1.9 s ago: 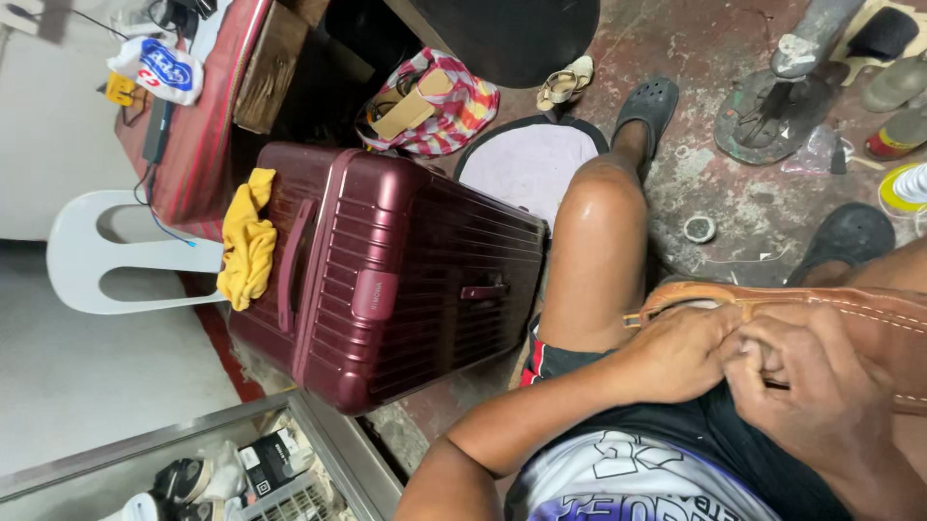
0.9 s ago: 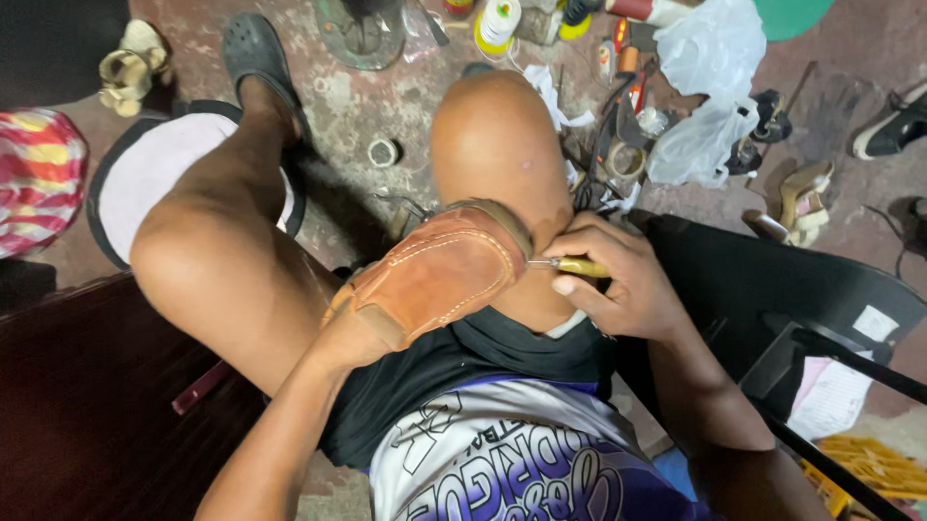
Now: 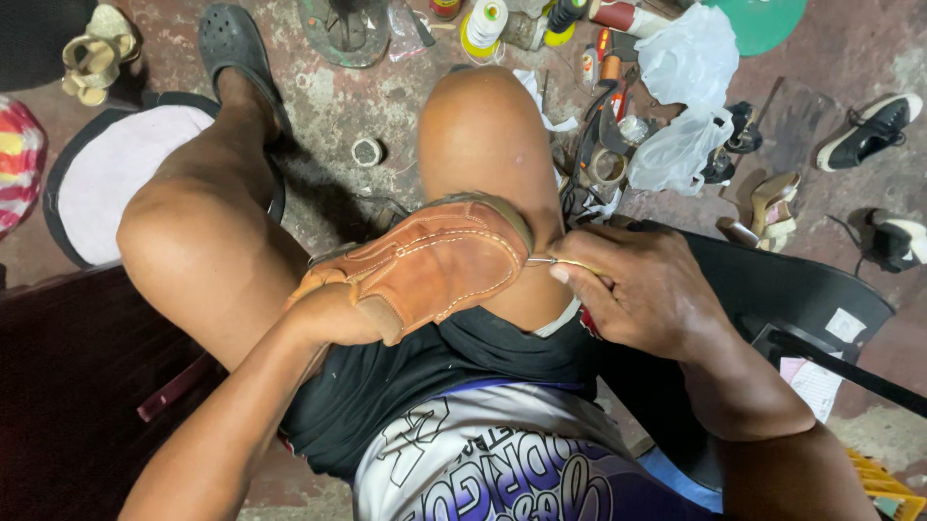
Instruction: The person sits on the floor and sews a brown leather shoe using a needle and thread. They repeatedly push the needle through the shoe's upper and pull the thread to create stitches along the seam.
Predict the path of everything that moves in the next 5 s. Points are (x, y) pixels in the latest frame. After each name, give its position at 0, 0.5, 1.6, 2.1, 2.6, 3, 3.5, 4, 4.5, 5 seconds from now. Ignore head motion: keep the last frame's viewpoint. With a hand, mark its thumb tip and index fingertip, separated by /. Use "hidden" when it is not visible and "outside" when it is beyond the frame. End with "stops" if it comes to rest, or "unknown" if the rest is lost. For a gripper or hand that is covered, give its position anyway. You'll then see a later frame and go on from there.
brown leather shoe: (423, 272) (426, 272) (410, 271) (407, 282) (433, 257) stops
wooden-handled stitching awl: (572, 265) (564, 270) (571, 225) (609, 186) (613, 220) (584, 261) (641, 248) (681, 167) (608, 247) (622, 256)
thin sewing thread: hidden hidden (538, 229) (540, 233) (539, 236) (553, 254) (598, 254) (606, 232) (562, 267) (568, 249)
left hand: (409, 302)/(421, 254) (419, 313)/(433, 265) (400, 306)/(401, 260) (360, 339)/(381, 325) (520, 283)/(523, 252) (543, 262)/(555, 242) (566, 283)/(604, 230) (593, 301)/(597, 207) (596, 293)/(581, 182) (363, 345)/(374, 325)
right hand: (558, 272)/(571, 267) (553, 275)/(561, 266) (524, 245)/(590, 220) (559, 219)/(629, 187) (557, 253)/(632, 223) (535, 323)/(565, 240) (600, 262)/(605, 262) (658, 157)/(662, 153) (616, 242)/(606, 236) (624, 287)/(617, 217)

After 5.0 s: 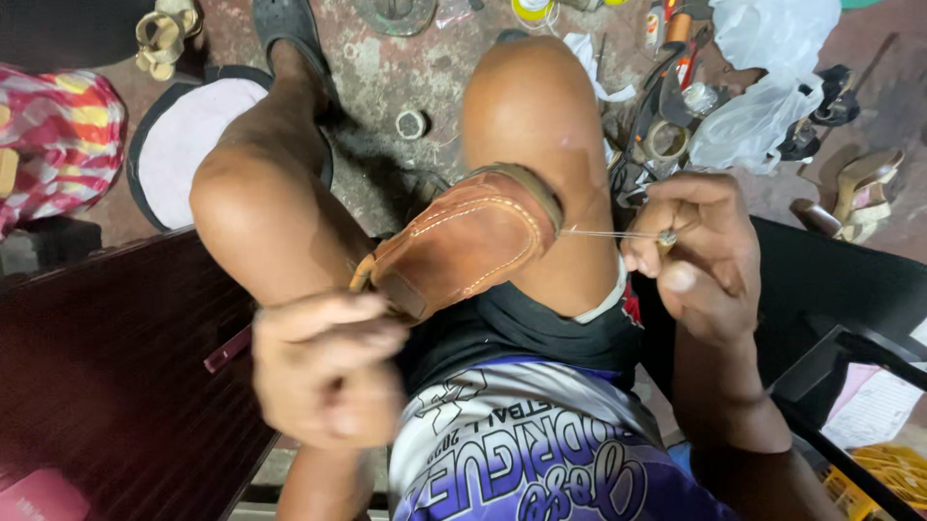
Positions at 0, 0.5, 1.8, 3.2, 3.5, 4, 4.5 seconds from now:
brown leather shoe: (456, 243) (461, 252) (455, 240) (518, 231) (487, 238) (459, 240) (463, 239)
wooden-handled stitching awl: (663, 240) (600, 236) (599, 215) (664, 218) (620, 235) (608, 241) (655, 218)
thin sewing thread: (601, 233) (572, 233) (575, 216) hidden (580, 230) (556, 244) (570, 235)
left hand: (383, 332)/(392, 312) (402, 309)/(384, 297) (390, 324)/(384, 305) (452, 299)/(442, 288) (428, 282)/(440, 275) (415, 284)/(422, 276) (424, 293)/(419, 258)
right hand: (664, 274)/(659, 196) (539, 250)/(575, 191) (540, 237)/(576, 176) (597, 233)/(646, 165) (550, 261)/(588, 190) (545, 305)/(571, 180) (572, 240)/(591, 236)

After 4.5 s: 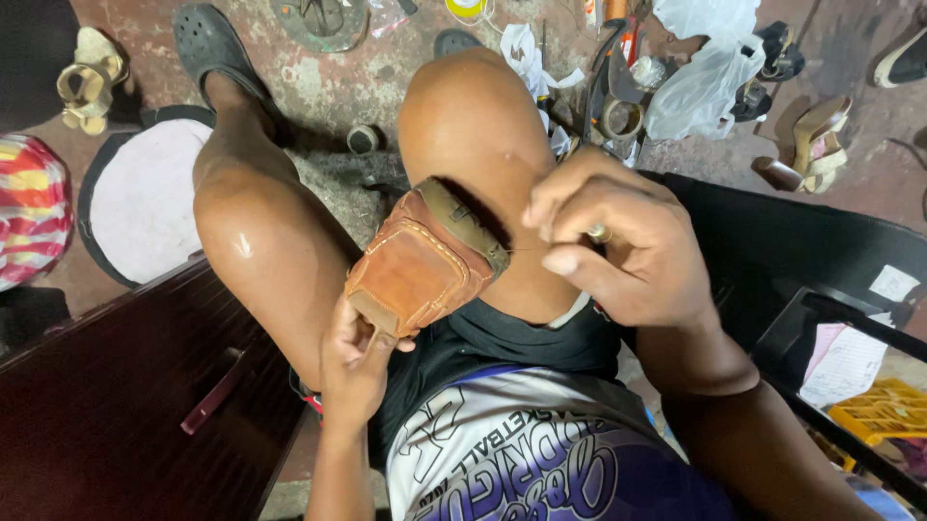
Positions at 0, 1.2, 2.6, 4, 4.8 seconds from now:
brown leather shoe: (424, 260) (431, 267) (406, 279) (433, 288) (448, 315)
wooden-handled stitching awl: (594, 233) hidden (505, 260) (494, 250) (511, 295)
thin sewing thread: (524, 249) (512, 253) hidden (516, 217) (516, 217)
left hand: (392, 321)/(383, 285) (306, 297)/(415, 236) (312, 280)/(390, 250) (490, 328)/(384, 225) (505, 340)/(464, 261)
right hand: (514, 264)/(535, 257) (552, 215)/(553, 236) (534, 268)/(490, 246) (506, 259)/(476, 243) (556, 296)/(520, 280)

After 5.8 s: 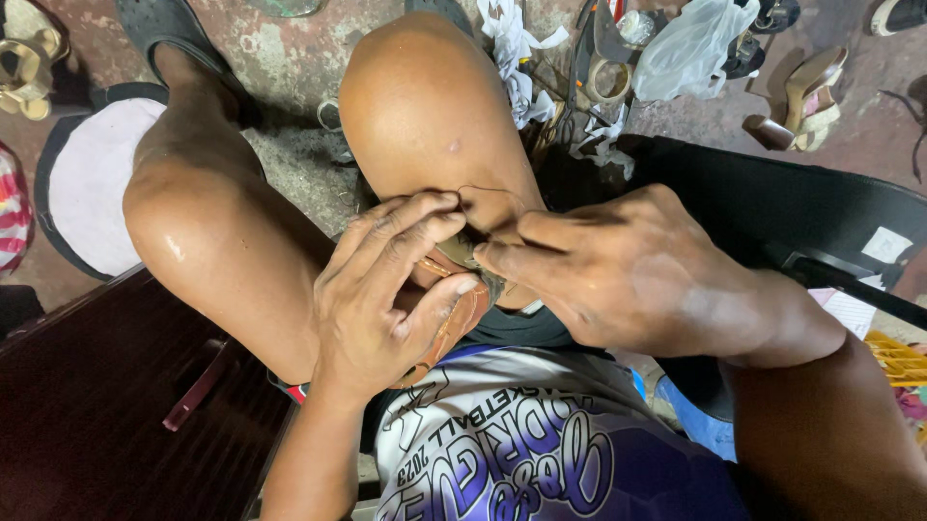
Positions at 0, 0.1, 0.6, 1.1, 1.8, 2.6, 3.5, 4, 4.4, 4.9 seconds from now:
brown leather shoe: (446, 304) (446, 304) (449, 305) (451, 300) (432, 298) (383, 278) (434, 225) (416, 260) (419, 259) (411, 266)
wooden-handled stitching awl: (495, 265) (495, 266) (508, 257) (503, 267) (510, 274) (508, 243) (545, 197) (545, 242) (544, 247) (542, 255)
left hand: (469, 280)/(451, 218) (472, 283)/(451, 221) (472, 293)/(457, 230) (487, 288)/(462, 221) (386, 326)/(339, 286) (325, 360)/(357, 270) (397, 244)/(424, 211) (359, 300)/(409, 238) (339, 308)/(365, 240) (341, 319)/(399, 237)
right hand: (546, 281)/(495, 250) (542, 272)/(493, 249) (531, 264)/(490, 257) (529, 275)/(497, 256) (517, 270)/(519, 251) (512, 252)/(505, 240) (544, 213)/(541, 210) (541, 256)/(550, 248) (530, 267)/(562, 242) (567, 256)/(544, 243)

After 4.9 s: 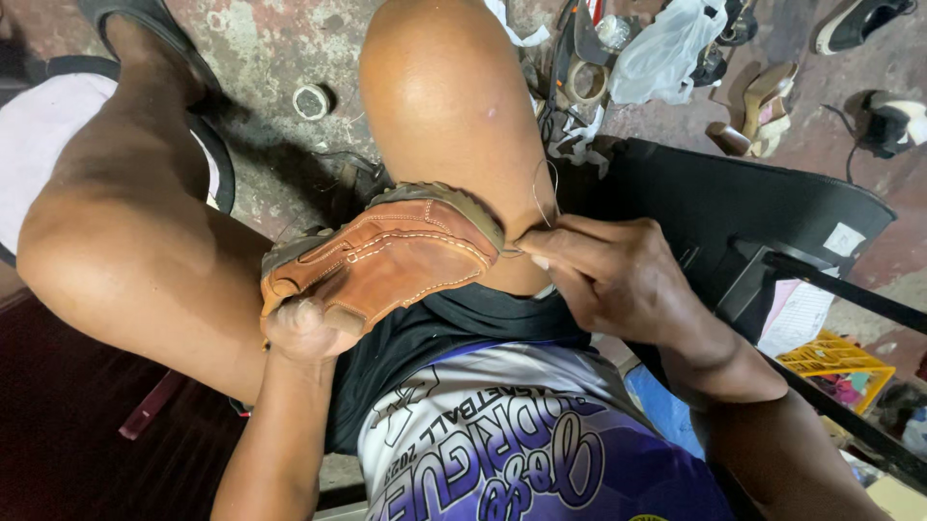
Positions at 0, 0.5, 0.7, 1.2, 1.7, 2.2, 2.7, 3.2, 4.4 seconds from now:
brown leather shoe: (388, 260) (390, 263) (392, 257) (395, 251) (405, 244) (405, 244) (399, 243) (399, 236) (387, 244)
wooden-handled stitching awl: (527, 252) (518, 252) (516, 241) (559, 243) (586, 223) (612, 218) (558, 237) (521, 245) (501, 227)
thin sewing thread: (542, 181) (542, 181) (542, 181) (349, 295) (51, 472) (188, 425) (220, 348) (243, 293) (234, 317)
left hand: (313, 316)/(376, 230) (340, 318)/(397, 228) (329, 306)/(391, 227) (350, 326)/(372, 293) (106, 414)/(11, 414) (232, 421)/(224, 418) (356, 307)/(370, 285) (366, 266)/(390, 229) (363, 266)/(379, 224)
right hand: (552, 254)/(530, 239) (519, 254)/(522, 253) (511, 243)/(520, 245) (531, 242)/(529, 228) (555, 225)/(555, 218) (581, 220)/(579, 201) (549, 239)/(552, 229) (541, 244)/(530, 243) (513, 238)/(509, 224)

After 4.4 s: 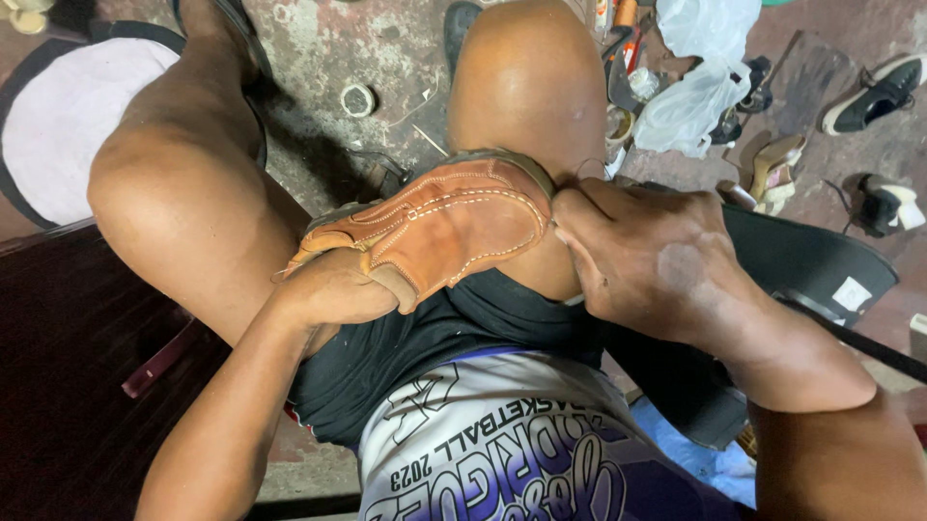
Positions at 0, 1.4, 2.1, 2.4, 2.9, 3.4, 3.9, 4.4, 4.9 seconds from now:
wooden-handled stitching awl: (559, 221) (558, 208) (598, 214) (602, 210) (621, 201) (587, 219) (566, 207) (543, 214) (545, 219)
thin sewing thread: (287, 272) (280, 280) (280, 347) (284, 337) (349, 313) (349, 319) (349, 324) (348, 328) (343, 315)
left hand: (403, 251)/(423, 214) (412, 251)/(421, 210) (231, 370)/(230, 375) (184, 360)/(159, 360) (338, 330)/(332, 316) (361, 287)/(367, 283) (398, 245)/(423, 209) (407, 242)/(428, 206) (418, 243)/(437, 205)
right hand: (568, 234)/(569, 218) (557, 223)/(558, 204) (565, 216)/(576, 193) (568, 213)/(580, 189) (595, 208)/(610, 179) (568, 224)/(579, 201) (578, 210)/(592, 202) (583, 219)/(570, 202) (562, 231)/(565, 211)

